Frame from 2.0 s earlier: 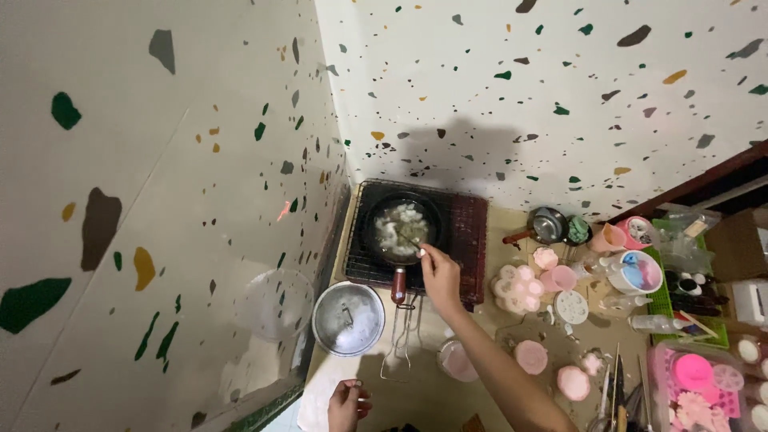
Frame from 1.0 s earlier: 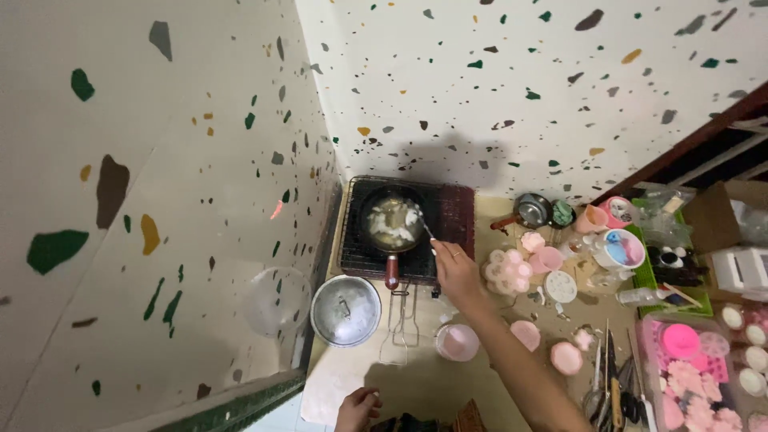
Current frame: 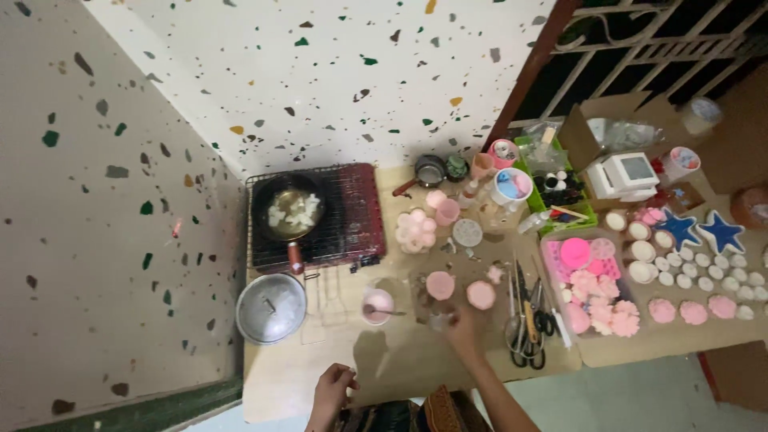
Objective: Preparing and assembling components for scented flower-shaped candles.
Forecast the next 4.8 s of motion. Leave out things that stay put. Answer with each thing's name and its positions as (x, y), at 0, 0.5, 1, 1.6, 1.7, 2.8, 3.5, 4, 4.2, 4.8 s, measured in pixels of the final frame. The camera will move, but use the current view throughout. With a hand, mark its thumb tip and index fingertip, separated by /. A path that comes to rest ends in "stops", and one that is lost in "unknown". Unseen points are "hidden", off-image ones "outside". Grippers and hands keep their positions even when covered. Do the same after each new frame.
pink silicone flower mold: (481, 294) (464, 289) (496, 266) (524, 271) (520, 272) (519, 287) (514, 272) (529, 295) (527, 288) (532, 301)
left hand: (349, 369)/(352, 373) (438, 349)/(438, 347) (499, 277)/(490, 261) (527, 268)/(529, 259) (532, 271)/(527, 259) (531, 291)/(526, 272) (529, 275)/(529, 261) (520, 300)/(537, 279) (522, 295)/(541, 277) (538, 318)/(549, 287)
right hand: (441, 316)/(446, 301) (458, 304)/(470, 276) (516, 281)/(522, 276) (565, 291)/(557, 297) (545, 289)/(545, 292) (553, 294)/(545, 302) (538, 282)/(537, 288) (584, 320)/(588, 335) (575, 314)/(564, 326) (573, 315)/(575, 321)

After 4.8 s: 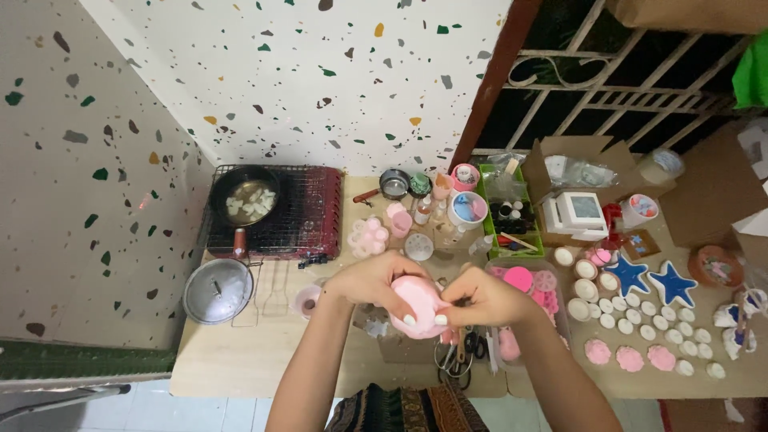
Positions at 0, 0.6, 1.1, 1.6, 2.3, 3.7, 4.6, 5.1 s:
pink silicone flower mold: (418, 306) (416, 276) (416, 298) (415, 263) (413, 273) (413, 282) (411, 273) (405, 290)
left hand: (411, 319)/(432, 294) (417, 278)/(425, 259) (407, 313)/(431, 290) (417, 275)/(430, 255) (404, 288)/(428, 271) (410, 294)/(422, 278) (408, 281)/(426, 263) (400, 299)/(419, 283)
right hand: (441, 320)/(446, 327) (431, 284)/(439, 286) (441, 317)/(446, 326) (432, 271)/(436, 280) (442, 290)/(445, 301) (426, 287)/(441, 294) (424, 282)/(445, 286) (434, 300)/(436, 314)

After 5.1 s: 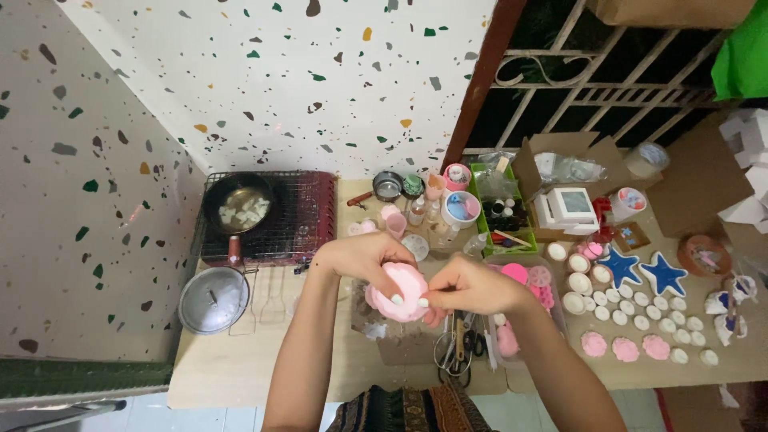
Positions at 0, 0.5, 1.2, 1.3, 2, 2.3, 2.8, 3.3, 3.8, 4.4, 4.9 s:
pink silicone flower mold: (400, 292) (408, 293) (404, 284) (404, 288) (410, 260) (410, 289) (415, 290) (411, 268) (412, 290) (412, 274) (416, 292)
left hand: (395, 301)/(413, 285) (396, 302)/(422, 285) (393, 291)/(415, 273) (393, 296)/(418, 277) (410, 272)/(425, 247) (399, 302)/(425, 279) (399, 304)/(431, 282) (407, 276)/(423, 251) (397, 304)/(427, 281) (412, 285)/(426, 262) (402, 302)/(429, 281)
right hand: (428, 301)/(431, 315) (437, 303)/(452, 313) (425, 297)/(430, 304) (427, 304)/(435, 308) (423, 277)/(444, 277) (433, 304)/(439, 318) (441, 310)/(436, 319) (432, 282)/(434, 290) (436, 316)/(433, 319) (428, 288)/(443, 293) (442, 312)/(459, 311)

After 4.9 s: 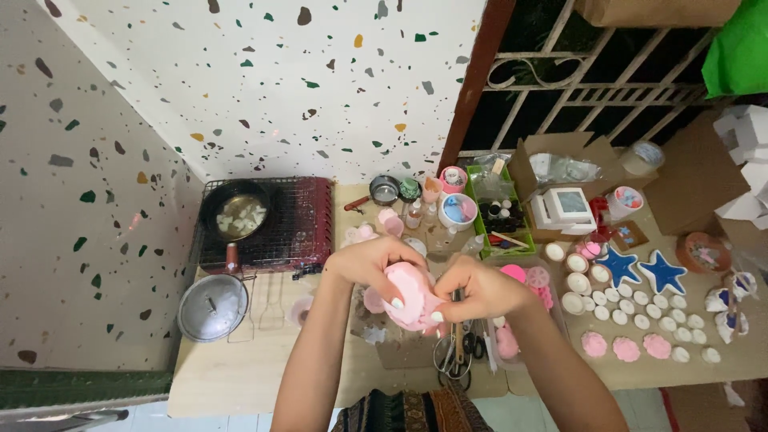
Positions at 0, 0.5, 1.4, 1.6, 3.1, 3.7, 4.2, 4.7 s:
pink silicone flower mold: (412, 296) (406, 273) (407, 282) (409, 277) (420, 309) (416, 276) (421, 315) (416, 267)
left hand: (398, 307)/(425, 285) (403, 286)/(422, 262) (399, 301)/(430, 266) (408, 290)/(428, 256) (399, 315)/(430, 299) (410, 284)/(429, 261) (403, 323)/(433, 296) (410, 288)/(432, 264)
right hand: (438, 316)/(455, 315) (417, 294)/(436, 291) (428, 310)/(428, 311) (425, 292)/(444, 292) (445, 321)/(446, 331) (437, 286)/(443, 290) (448, 330)/(472, 324) (436, 288)/(442, 292)

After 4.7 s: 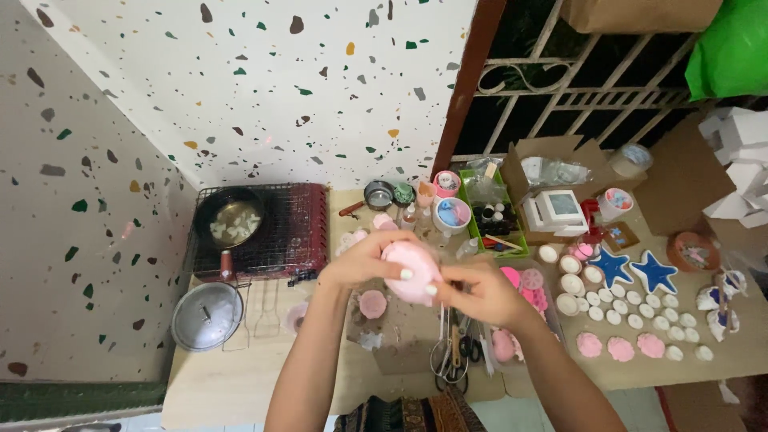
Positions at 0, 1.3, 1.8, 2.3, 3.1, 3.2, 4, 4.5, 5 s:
pink silicone flower mold: (410, 272) (403, 292) (407, 308) (402, 281) (409, 310) (407, 304) (404, 299) (410, 291) (405, 275)
left hand: (405, 294)/(426, 269) (395, 306)/(420, 280) (390, 322)/(416, 298) (391, 302)/(418, 276) (390, 323)/(412, 294) (389, 318)/(414, 291) (390, 316)/(418, 283) (391, 310)/(417, 280) (404, 285)/(420, 261)
right hand: (431, 294)/(437, 297) (422, 314)/(430, 315) (431, 327)/(434, 333) (423, 308)/(427, 310) (435, 319)/(434, 328) (434, 312)/(431, 322) (426, 305)/(437, 322) (442, 299)/(435, 312) (424, 287)/(432, 298)

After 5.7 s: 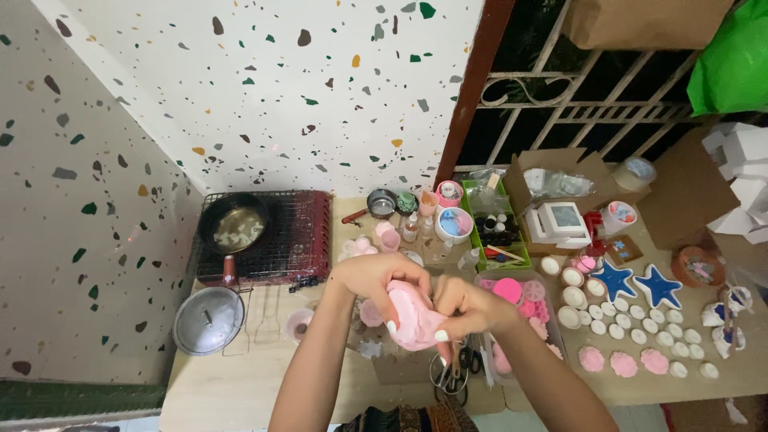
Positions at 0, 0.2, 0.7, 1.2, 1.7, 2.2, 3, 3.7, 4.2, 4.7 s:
pink silicone flower mold: (414, 316) (412, 306) (405, 285) (411, 323) (411, 265) (409, 312) (407, 324) (408, 280) (412, 313) (412, 271)
left hand: (394, 329)/(423, 304) (393, 323)/(420, 297) (405, 294)/(419, 270) (386, 331)/(417, 300) (411, 262)/(423, 249) (392, 324)/(418, 300) (383, 333)/(413, 311) (408, 289)/(421, 268) (390, 318)/(414, 297) (411, 265)/(420, 250)
right hand: (438, 337)/(445, 352) (439, 325)/(448, 339) (425, 299)/(439, 298) (442, 335)/(444, 348) (424, 288)/(437, 289) (427, 337)/(430, 337) (435, 343)/(431, 351) (418, 296)/(427, 291) (434, 319)/(443, 331) (425, 283)/(439, 280)

